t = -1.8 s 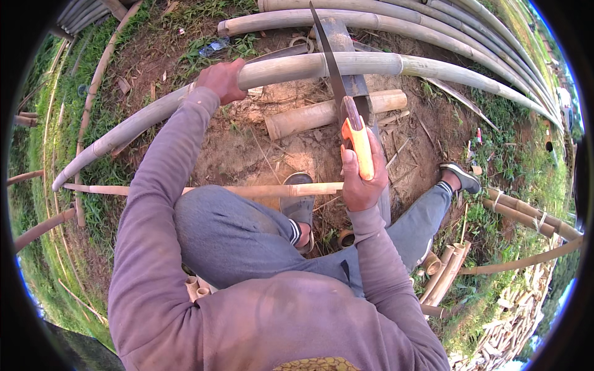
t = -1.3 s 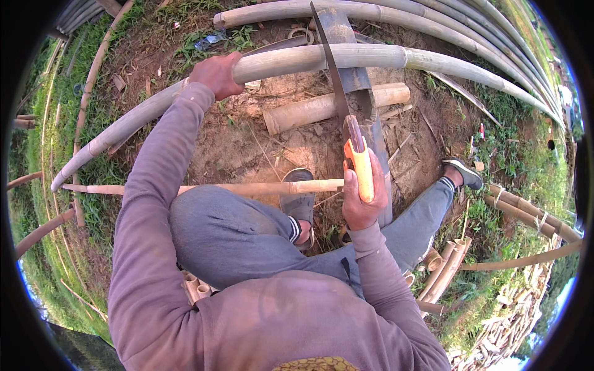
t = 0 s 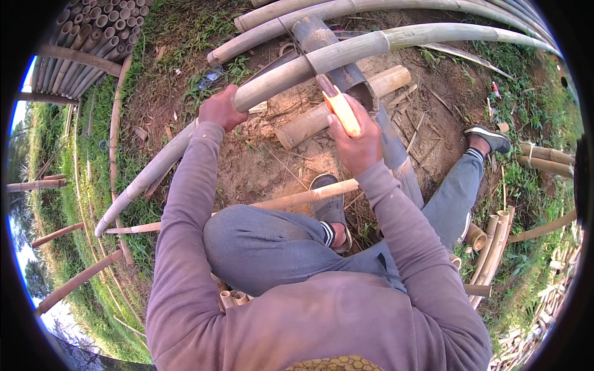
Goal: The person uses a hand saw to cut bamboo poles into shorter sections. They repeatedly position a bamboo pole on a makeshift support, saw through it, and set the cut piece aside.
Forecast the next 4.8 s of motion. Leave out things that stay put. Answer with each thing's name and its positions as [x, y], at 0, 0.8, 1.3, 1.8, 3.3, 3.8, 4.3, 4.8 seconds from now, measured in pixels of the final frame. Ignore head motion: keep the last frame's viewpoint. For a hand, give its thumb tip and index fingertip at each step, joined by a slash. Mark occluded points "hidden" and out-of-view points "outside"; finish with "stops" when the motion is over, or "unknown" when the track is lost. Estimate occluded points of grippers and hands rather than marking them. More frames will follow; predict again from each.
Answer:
hand saw with orange handle: [323, 82] [327, 94] [347, 115] [355, 134] [367, 158] [360, 147] [355, 125] [346, 100]
right hand: [334, 128]/[348, 103] [348, 154]/[363, 127] [356, 175]/[371, 148] [355, 187]/[368, 181] [366, 208]/[372, 201] [362, 201]/[368, 190] [353, 176]/[358, 172] [342, 153]/[347, 153]

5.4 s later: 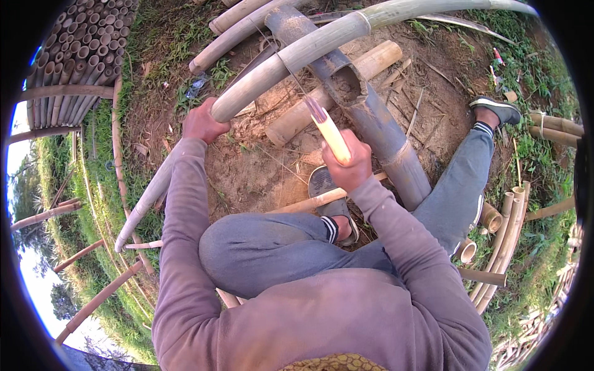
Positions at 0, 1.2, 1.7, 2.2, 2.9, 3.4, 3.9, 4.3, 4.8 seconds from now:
hand saw with orange handle: [310, 100] [331, 143] stops
long bamboo pole: [281, 63] [440, 52] [440, 52] [440, 52] [440, 52] [440, 52] [492, 4] [464, 25] [367, 45]
shorter cut bamboo section: hidden [211, 180] [215, 195] [237, 218] [280, 343] [273, 295] stops
left hand: [227, 122]/[218, 102] [314, 164]/[292, 123] [166, 199]/[173, 188] [201, 261]/[207, 249] [264, 316]/[264, 319] [241, 183]/[234, 177] [360, 43]/[345, 17] [224, 161]/[210, 130] [185, 196]/[192, 176]
right hand: [326, 145]/[332, 142] [417, 102]/[395, 90] [500, 76]/[479, 60] outside [344, 78]/[343, 74] [439, 146]/[440, 142] [429, 157]/[431, 155] [452, 77]/[448, 79] [275, 88]/[277, 90]

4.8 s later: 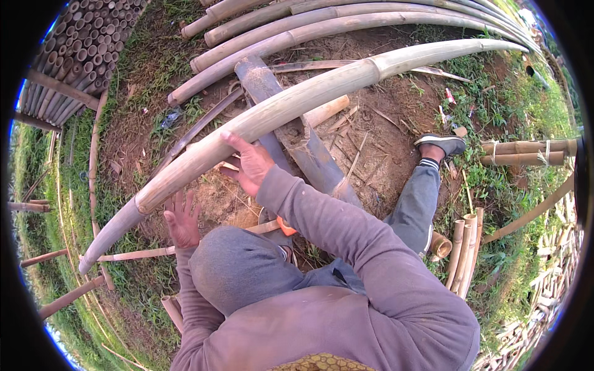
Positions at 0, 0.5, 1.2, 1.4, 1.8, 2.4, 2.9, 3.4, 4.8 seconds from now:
hand saw with orange handle: [277, 162] [277, 162] [275, 200] [374, 163] [229, 260] [229, 260] [229, 260] [229, 260] [395, 161]
long bamboo pole: [297, 100] [274, 119] [225, 119] stops
thin bamboo measuring strip: [172, 250] [172, 250] [172, 254] [153, 255] [138, 268] [134, 237] [134, 230] [134, 223] [194, 140]
left hand: [152, 213]/[159, 198] [122, 207]/[126, 209] [232, 245]/[230, 241] [222, 241]/[216, 238] [234, 220]/[230, 216] [219, 189]/[216, 190] [219, 183]/[217, 181] [218, 177]/[214, 175] [205, 137]/[204, 122]
right hand: [232, 130]/[236, 131] [318, 223]/[317, 204] [362, 214]/[354, 193] [414, 189]/[408, 176] [341, 175]/[346, 143] [313, 166]/[306, 145] [307, 156]/[297, 137] [304, 148]/[297, 129] [386, 189]/[399, 187]

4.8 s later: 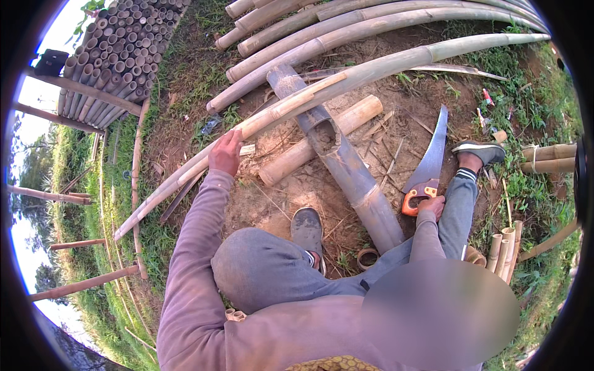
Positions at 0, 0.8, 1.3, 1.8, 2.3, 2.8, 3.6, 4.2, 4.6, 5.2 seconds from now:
hand saw with orange handle: [428, 169] [360, 205] [349, 203] [352, 197] [412, 186] [407, 175] [316, 143] [286, 126] [264, 123] [257, 136]
long bamboo pole: [325, 91] [325, 91] [325, 91] [325, 91] [325, 91] [310, 98] [304, 104] stops
thin bamboo measuring strip: [218, 147] [204, 155] [204, 156] [204, 156] [237, 203] stops
left hand: [240, 144]/[238, 130] [240, 140]/[240, 126] [239, 141]/[241, 127] [242, 140]/[241, 127] [267, 201]/[264, 186] [304, 95]/[292, 89] [312, 94]/[294, 101] [314, 91]/[294, 97] [318, 92]/[298, 96] [242, 147]/[234, 132]
right hand: [423, 199]/[436, 196] [386, 238]/[393, 216] [384, 233]/[389, 210] [387, 232]/[392, 210] [414, 239]/[437, 209] [423, 234]/[440, 219] [361, 195]/[376, 170] [359, 171]/[367, 149] [353, 161]/[362, 139] [357, 170]/[370, 149]

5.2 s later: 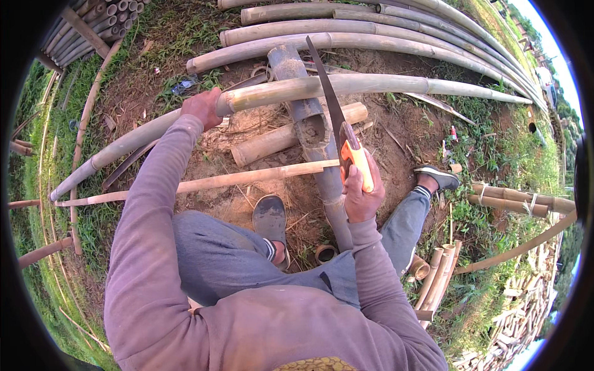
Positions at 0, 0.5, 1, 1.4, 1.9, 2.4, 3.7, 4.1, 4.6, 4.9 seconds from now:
hand saw with orange handle: [341, 121] [336, 93] [336, 87] [344, 148] [347, 170] [349, 175] [333, 94] [346, 169] [345, 167] [328, 78]
long bamboo pole: [302, 88] [302, 89] [301, 88] [293, 90] [290, 90] [290, 89] [296, 87] [288, 88] [289, 87] [293, 85]
right hand: [352, 171]/[364, 154] [348, 136]/[358, 122] [348, 124]/[356, 112] [358, 185]/[365, 168] [361, 216]/[370, 193] [362, 225]/[369, 203] [350, 129]/[356, 118] [360, 221]/[367, 199] [357, 215]/[364, 195] [342, 112]/[347, 102]

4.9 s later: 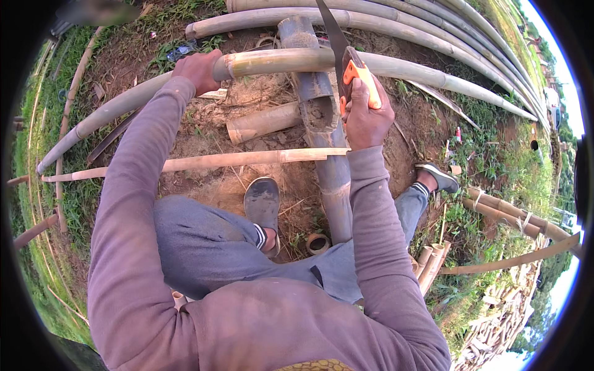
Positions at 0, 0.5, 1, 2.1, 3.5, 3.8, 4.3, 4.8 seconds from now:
hand saw with orange handle: [345, 58] [346, 76] [347, 160] [324, 161] [316, 83] [310, 145] [295, 174] [295, 169]
long bamboo pole: [302, 59] [304, 57] [292, 65] [288, 72] [289, 69] [280, 73] [271, 73] [269, 73]
left hand: [215, 84]/[215, 63] [214, 83]/[213, 62] [200, 94]/[200, 71] [219, 98]/[222, 73] [216, 94]/[219, 72] [206, 101]/[209, 78] stops
right hand: [357, 97]/[362, 86] [355, 123]/[366, 110] [355, 225]/[367, 202] [329, 209]/[346, 183] [317, 131]/[333, 113] [311, 204]/[331, 181] [299, 235]/[319, 209] [296, 223]/[313, 208]

